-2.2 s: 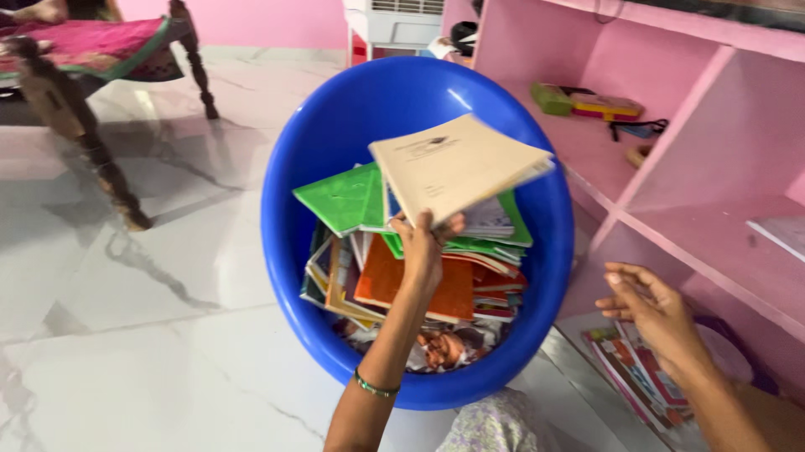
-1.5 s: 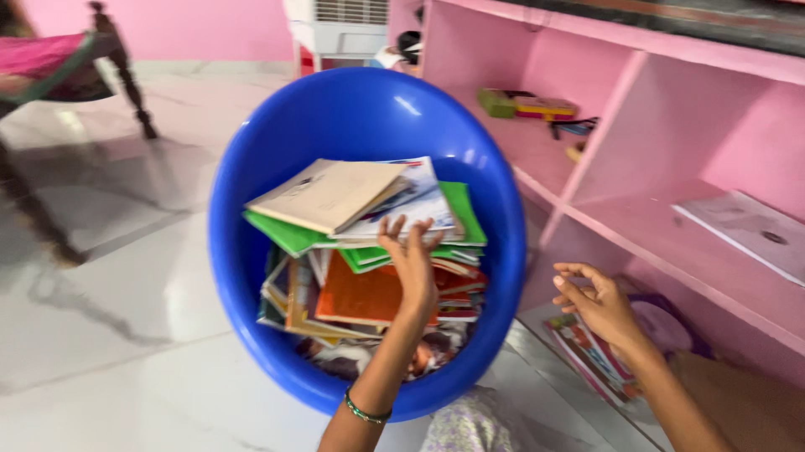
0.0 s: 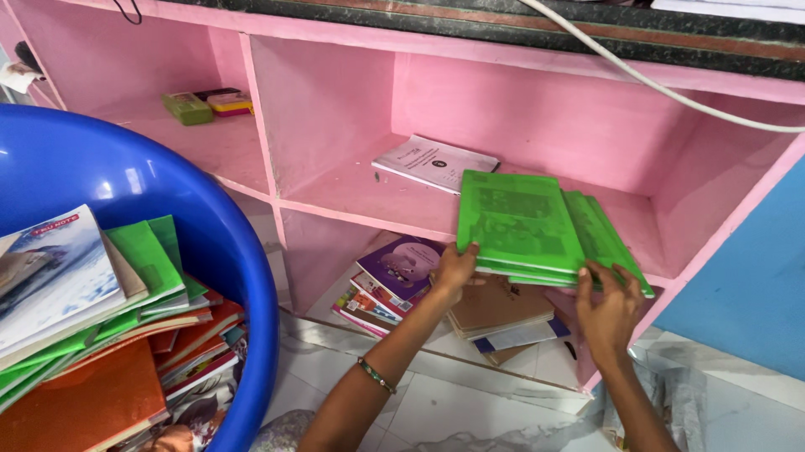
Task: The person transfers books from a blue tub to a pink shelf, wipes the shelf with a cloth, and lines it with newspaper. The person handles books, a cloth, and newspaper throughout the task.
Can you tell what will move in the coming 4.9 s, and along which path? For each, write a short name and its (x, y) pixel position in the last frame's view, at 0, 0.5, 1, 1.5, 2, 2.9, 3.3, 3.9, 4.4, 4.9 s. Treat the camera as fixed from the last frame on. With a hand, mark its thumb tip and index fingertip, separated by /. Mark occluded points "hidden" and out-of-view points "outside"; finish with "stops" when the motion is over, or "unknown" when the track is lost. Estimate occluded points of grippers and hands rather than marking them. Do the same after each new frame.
green covered notebook: (516, 223) (494, 243) (428, 246) (123, 232) outside outside stops
green covered notebook: (584, 236) (584, 236) (584, 236) (584, 236) (558, 234) (518, 230) (524, 233) (510, 250) (427, 239) (175, 220)
left hand: (475, 242)/(472, 241) (446, 277)/(444, 266) (393, 292)/(382, 255) (112, 298)/(77, 262) (17, 324)/outside (459, 272)/(452, 268) (485, 253)/(487, 259) (460, 271)/(454, 260) (374, 290)/(371, 259) (99, 288)/(90, 254)
right hand: (582, 274)/(589, 263) (573, 294)/(581, 283) (493, 307)/(488, 299) (284, 284)/(282, 267) (204, 312)/(201, 301) (542, 266)/(541, 254) (590, 280)/(596, 271) (559, 299)/(579, 283) (482, 297)/(495, 265) (260, 273)/(271, 237)

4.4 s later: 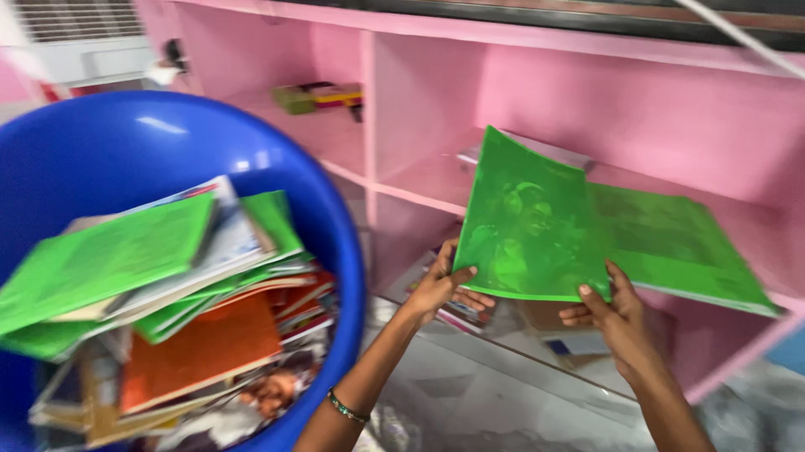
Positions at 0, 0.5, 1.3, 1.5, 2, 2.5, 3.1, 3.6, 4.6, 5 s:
green covered notebook: (531, 226) (308, 188) (212, 211) stops
green covered notebook: (667, 245) (667, 245) (667, 245) (667, 245) (667, 245) (662, 239) (659, 253) (619, 277) (87, 271) (93, 259)
left hand: (475, 269)/(471, 241) (259, 236)/(250, 210) (136, 218)/(103, 221) (209, 198)/(189, 201) (488, 244)/(473, 235) (618, 259)/(609, 268) (613, 274)/(597, 255) (569, 270)/(576, 265) (180, 234)/(115, 262) (335, 220)/(300, 204)
right hand: (584, 287)/(598, 259) (380, 240)/(387, 211) (279, 235)/(286, 217) (303, 244)/(304, 225) (534, 255)/(531, 246) (699, 297)/(704, 288) (717, 315)/(742, 314) (660, 341)/(655, 330) (348, 265)/(340, 263) (397, 245)/(392, 237)

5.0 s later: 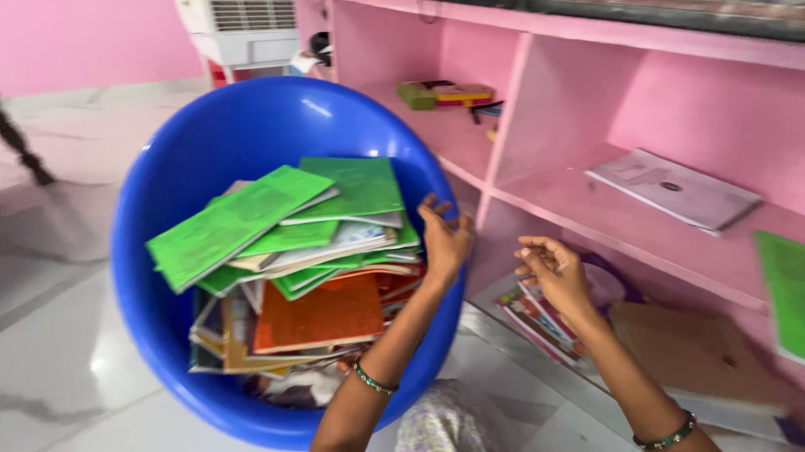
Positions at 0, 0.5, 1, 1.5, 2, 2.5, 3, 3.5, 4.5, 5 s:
green covered notebook: (785, 289) (785, 289) outside outside (619, 232) (310, 169) (247, 211) stops
white printed booklet: (673, 188) (673, 188) (673, 188) (673, 188) (673, 188) (673, 188) (673, 188) (673, 188) (661, 183) (691, 182)
left hand: (465, 216)/(433, 195) (699, 306)/(679, 279) (716, 331)/(698, 301) (753, 326)/(702, 295) (563, 244)/(538, 214) (304, 185)/(273, 183) (352, 205)/(322, 209) (616, 247)/(610, 220) (638, 220)/(617, 208) (649, 210)/(618, 209)
right hand: (527, 253)/(521, 243) (743, 331)/(769, 311) outside outside (718, 264)/(722, 248) (480, 215)/(474, 195) (512, 242)/(511, 225) (692, 270)/(700, 258) (695, 233)/(712, 223) (734, 213)/(738, 217)

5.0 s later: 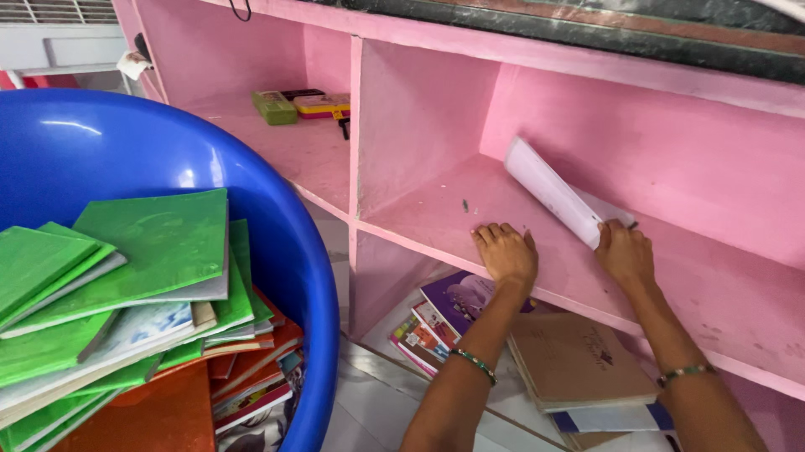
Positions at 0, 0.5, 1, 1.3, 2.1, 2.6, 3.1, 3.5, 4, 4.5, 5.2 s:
white printed booklet: (562, 198) (590, 270) (545, 300) (402, 242) (16, 284) (139, 262) stops
left hand: (528, 231)/(498, 230) (542, 235)/(524, 239) (505, 319)/(480, 259) (371, 280)/(329, 221) (14, 310)/outside (520, 360)/(509, 319) outside outside outside outside outside
right hand: (603, 226)/(606, 229) (587, 321)/(593, 319) (584, 408)/(575, 359) (464, 343)/(442, 299) (199, 320)/(181, 273) (533, 366)/(557, 326) outside outside outside outside outside

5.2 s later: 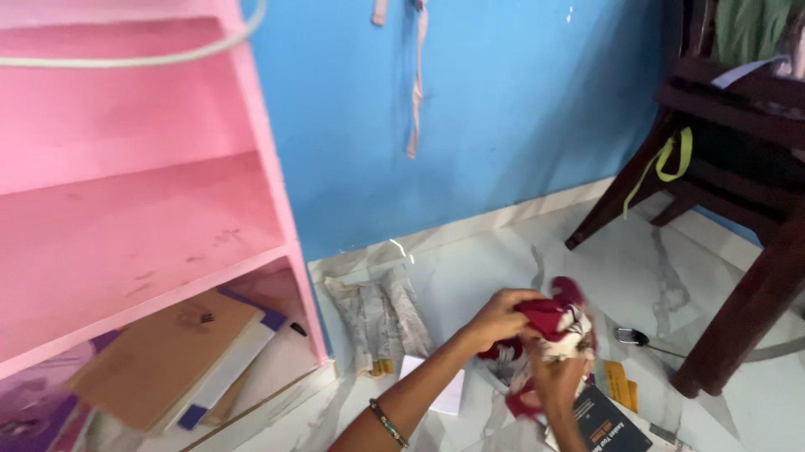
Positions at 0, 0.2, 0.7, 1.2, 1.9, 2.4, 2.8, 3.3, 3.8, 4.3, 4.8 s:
maroon floral cloth: (547, 342) (543, 309) (329, 378) (76, 387) outside (156, 177) outside outside outside outside outside
left hand: (533, 325)/(550, 307) (497, 317)/(476, 250) (284, 278)/(284, 249) (65, 407)/outside outside outside outside outside unknown
right hand: (537, 341)/(561, 324) (553, 263)/(562, 253) (325, 291)/(299, 265) (133, 315)/(146, 312) outside (27, 171)/(27, 140) outside outside outside outside outside

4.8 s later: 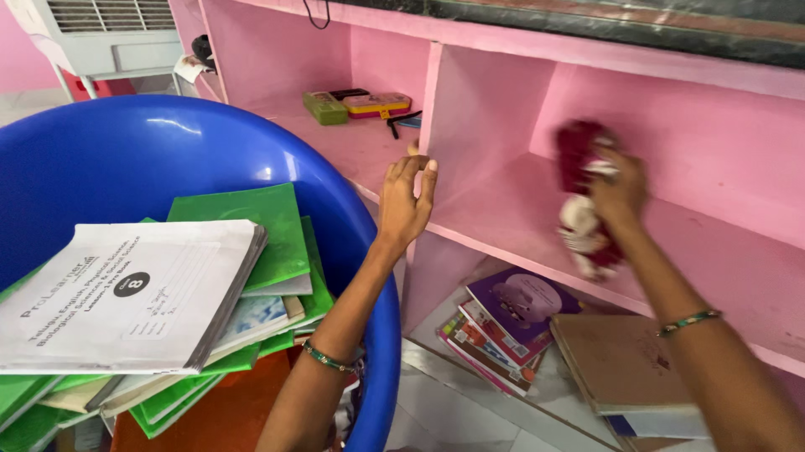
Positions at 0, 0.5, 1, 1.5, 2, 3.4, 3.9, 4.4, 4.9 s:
maroon floral cloth: (587, 188) (533, 178) (527, 155) (568, 161) outside outside outside hidden hidden
left hand: (434, 164)/(430, 165) (427, 173)/(422, 168) (453, 157)/(450, 158) (519, 211)/(493, 192) (517, 213)/(492, 196) outside outside outside outside
right hand: (601, 178)/(598, 147) (517, 191)/(510, 165) (544, 165)/(522, 151) (540, 186)/(541, 165) outside outside outside outside outside

